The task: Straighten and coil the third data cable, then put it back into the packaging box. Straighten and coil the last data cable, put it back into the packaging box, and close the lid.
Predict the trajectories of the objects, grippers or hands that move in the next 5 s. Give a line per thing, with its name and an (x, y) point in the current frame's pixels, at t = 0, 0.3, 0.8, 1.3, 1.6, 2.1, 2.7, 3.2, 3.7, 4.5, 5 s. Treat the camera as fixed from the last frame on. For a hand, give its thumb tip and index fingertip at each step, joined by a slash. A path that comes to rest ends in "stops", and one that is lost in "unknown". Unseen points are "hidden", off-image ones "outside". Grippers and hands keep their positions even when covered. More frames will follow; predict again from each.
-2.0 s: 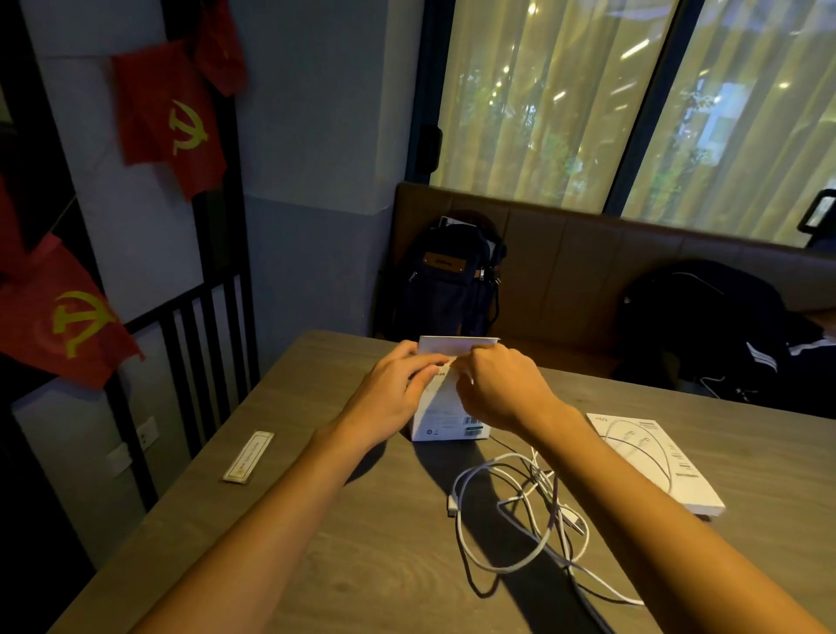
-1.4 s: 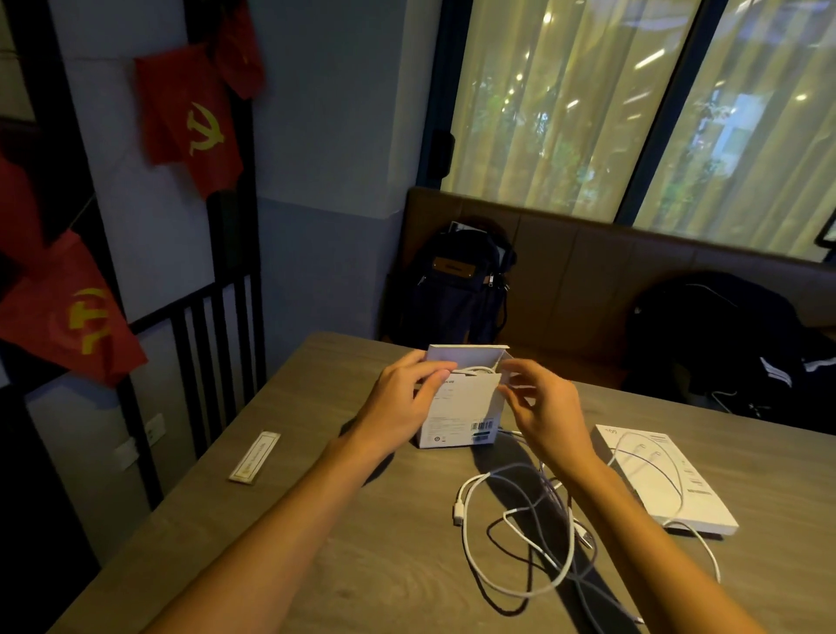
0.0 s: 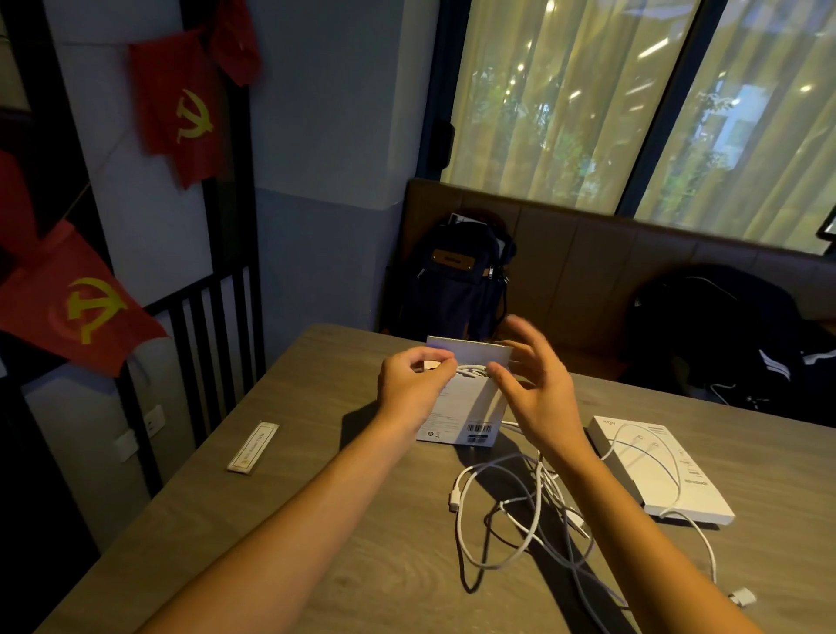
white cardboard packaging box: (464, 400) (463, 405) (463, 404) (461, 404) (459, 427) (471, 425) (467, 443) (475, 443) (388, 411) (394, 440) (394, 440)
thin white data cable: (542, 489) (542, 489) (542, 489) (542, 489) (542, 489) (542, 489) (542, 489) (542, 489) (542, 489) (541, 534) (530, 513)
left hand: (455, 352)/(447, 353) (448, 361)/(432, 353) (434, 359)/(432, 354) (437, 350)/(445, 347) (436, 362)/(447, 362) (442, 364)/(453, 369) (440, 378)/(449, 386) (449, 404)/(452, 384) (365, 369)/(355, 357) (509, 531)/(487, 525) (448, 426)/(465, 429)
right hand: (493, 364)/(507, 324) (487, 374)/(479, 357) (487, 365)/(476, 354) (483, 363)/(477, 355) (476, 378)/(468, 375) (470, 371)/(476, 375) (478, 404)/(469, 388) (489, 408)/(476, 382) (424, 429)/(423, 386) (527, 503)/(533, 499) (556, 480)/(535, 444)

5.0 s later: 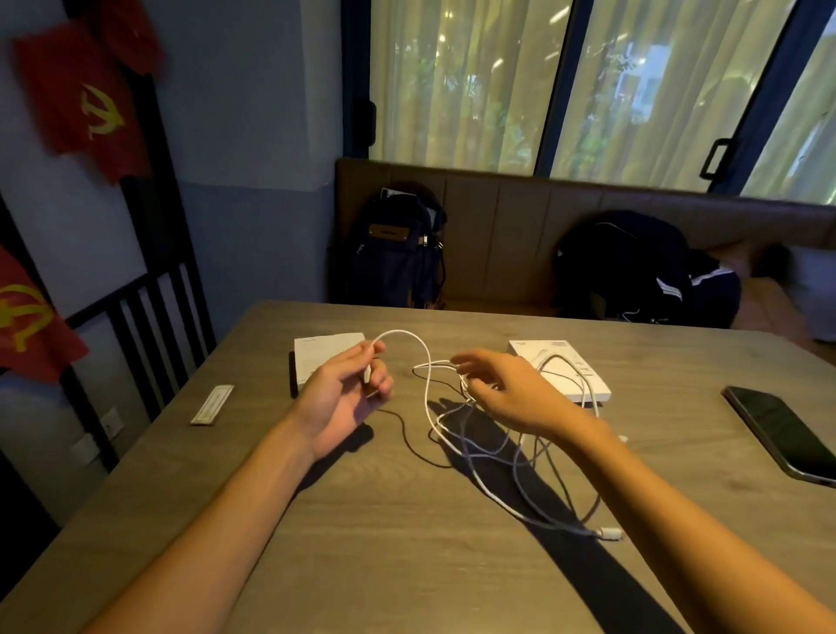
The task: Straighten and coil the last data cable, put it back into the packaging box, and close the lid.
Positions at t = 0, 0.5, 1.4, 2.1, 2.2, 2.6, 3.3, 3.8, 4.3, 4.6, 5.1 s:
thin white data cable: (432, 392) (452, 386) (419, 373) (403, 396) (415, 388) (392, 363) (387, 359) (388, 361) (386, 360) (391, 389) (354, 333)
left hand: (373, 350)/(387, 351) (390, 349)/(416, 356) (370, 353)/(389, 384) (398, 359)/(417, 381) (401, 359)/(419, 389) (381, 332)/(414, 316) (404, 362)/(411, 370) (365, 333)/(391, 343) (401, 361)/(416, 368) (394, 364)/(412, 397) (338, 314)/(367, 293)
right hand: (465, 380)/(449, 358) (381, 437)/(381, 433) (427, 351)/(422, 356) (402, 383)/(403, 393) (416, 363)/(428, 371) (386, 405)/(387, 415) (426, 396)/(420, 388) (411, 382)/(420, 402) (415, 389)/(409, 391) (414, 365)/(422, 371) (408, 378)/(395, 390)

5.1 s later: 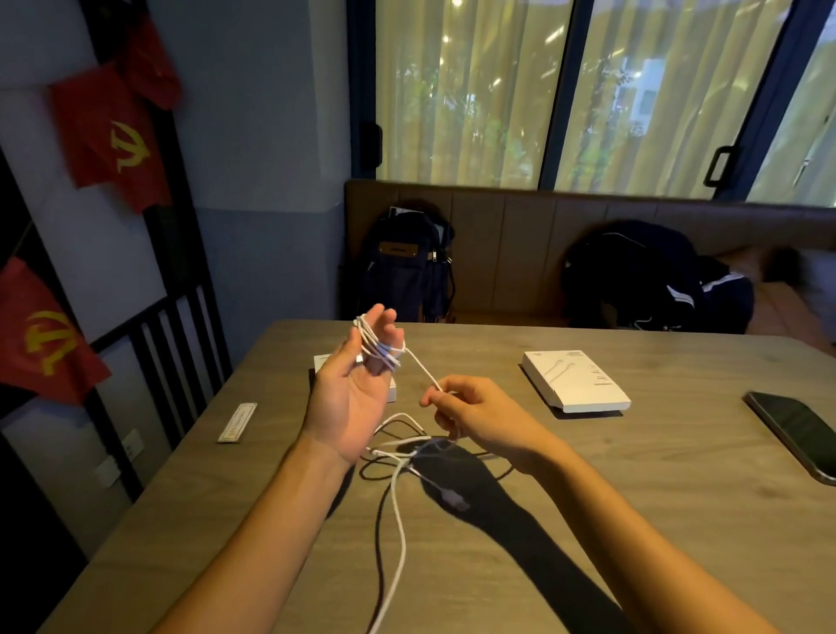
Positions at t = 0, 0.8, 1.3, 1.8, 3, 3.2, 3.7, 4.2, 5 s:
thin white data cable: (383, 348) (423, 377) (420, 373) (408, 364) (436, 382) (443, 386) (456, 401) (423, 375) (405, 372)
left hand: (362, 330)/(388, 309) (400, 348)/(431, 362) (413, 360)/(440, 376) (382, 345)/(418, 342) (421, 357)/(443, 371) (424, 361)/(445, 376) (449, 384)/(454, 397) (399, 356)/(419, 379) (383, 349)/(404, 367)
right hand: (430, 391)/(417, 403) (442, 337)/(437, 355) (427, 373)/(425, 380) (428, 377)/(422, 392) (431, 386)/(444, 381) (436, 396)/(443, 388) (442, 424)/(431, 391) (433, 404)/(427, 409) (501, 388)/(485, 385)

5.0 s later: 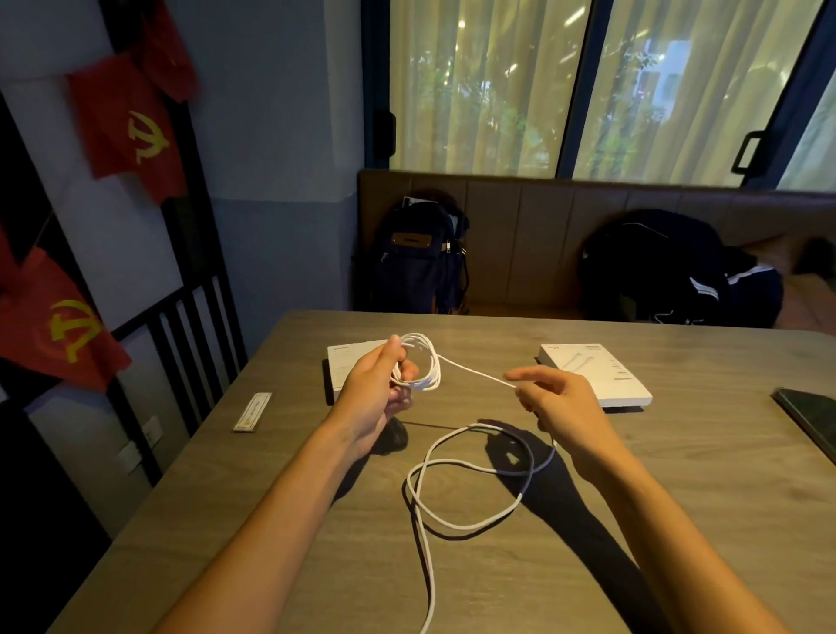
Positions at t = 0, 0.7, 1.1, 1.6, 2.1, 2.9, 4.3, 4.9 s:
thin white data cable: (419, 363) (435, 382) (446, 386) (441, 384) (441, 384) (436, 375) (436, 376) (447, 381)
left hand: (398, 340)/(419, 359) (421, 349)/(440, 373) (434, 353)/(445, 384) (428, 353)/(439, 381) (431, 354)/(438, 379) (417, 348)/(439, 364) (415, 347)/(437, 368) (450, 368)/(457, 371)
right hand: (519, 382)/(501, 378) (436, 388)/(440, 382) (450, 361)/(456, 360) (440, 378)/(451, 360) (450, 389)/(440, 374) (450, 362)/(428, 388) (425, 370)/(429, 361) (439, 404)/(435, 376)

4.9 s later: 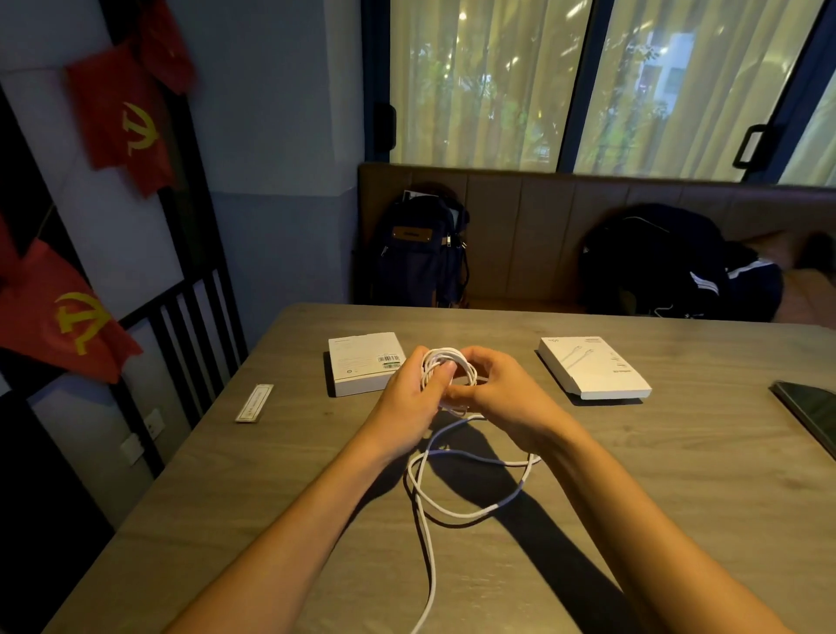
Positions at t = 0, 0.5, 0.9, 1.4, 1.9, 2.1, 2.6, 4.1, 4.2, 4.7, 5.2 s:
thin white data cable: (448, 373) (450, 376) (435, 367) (420, 365) (469, 370) (482, 366) (467, 376) (601, 376) (625, 388) (649, 384) (624, 309)
left hand: (451, 360)/(458, 363) (450, 360)/(455, 367) (418, 352)/(437, 359) (406, 355)/(415, 364) (444, 362)/(463, 379) (447, 372)/(472, 382) (459, 380)/(459, 390) (603, 391)/(587, 370) (616, 410)/(603, 375) (598, 387)/(608, 363) (578, 326)/(591, 320)
right hand: (440, 395)/(436, 368) (448, 384)/(448, 360) (444, 392)/(434, 389) (429, 403)/(422, 412) (475, 362)/(460, 377) (491, 361)/(476, 364) (475, 372)/(465, 368) (623, 375)/(603, 376) (646, 388)/(621, 388) (670, 384)/(646, 377) (640, 308)/(621, 291)

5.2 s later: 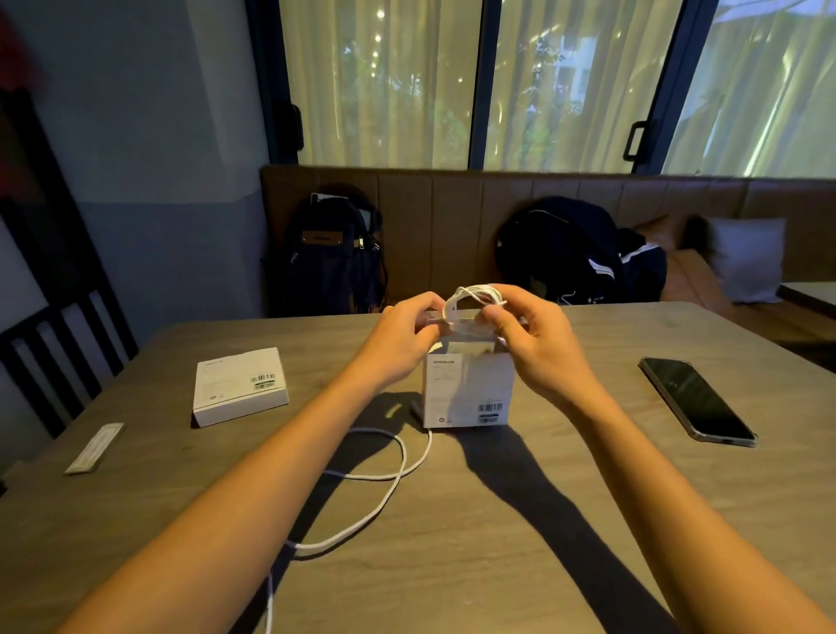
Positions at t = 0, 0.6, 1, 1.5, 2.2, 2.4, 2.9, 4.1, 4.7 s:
white cardboard packaging box: (468, 382) (467, 384) (469, 389) (435, 362) (368, 366) (374, 373) (342, 377) stops
thin white data cable: (474, 307) (468, 340) hidden hidden hidden hidden hidden hidden hidden
thick white data cable: (363, 490) (363, 490) (363, 490) (363, 490) (363, 490) (390, 469) (424, 466) (427, 352) (457, 348)
left hand: (446, 326)/(456, 319) (439, 330)/(454, 318) (450, 343)/(461, 334) (418, 341)/(406, 313) (344, 354)/(327, 357) (355, 352)/(340, 356) (371, 332)/(364, 369) (338, 312)/(324, 347) (325, 306)/(309, 340)
right hand: (487, 306)/(471, 289) (476, 341)/(464, 323) (475, 357)/(457, 350) (452, 347)/(444, 324) (409, 392)/(416, 396) (421, 344)/(418, 350) (376, 347)/(372, 338) (412, 354)/(402, 353) (471, 308)/(452, 328)

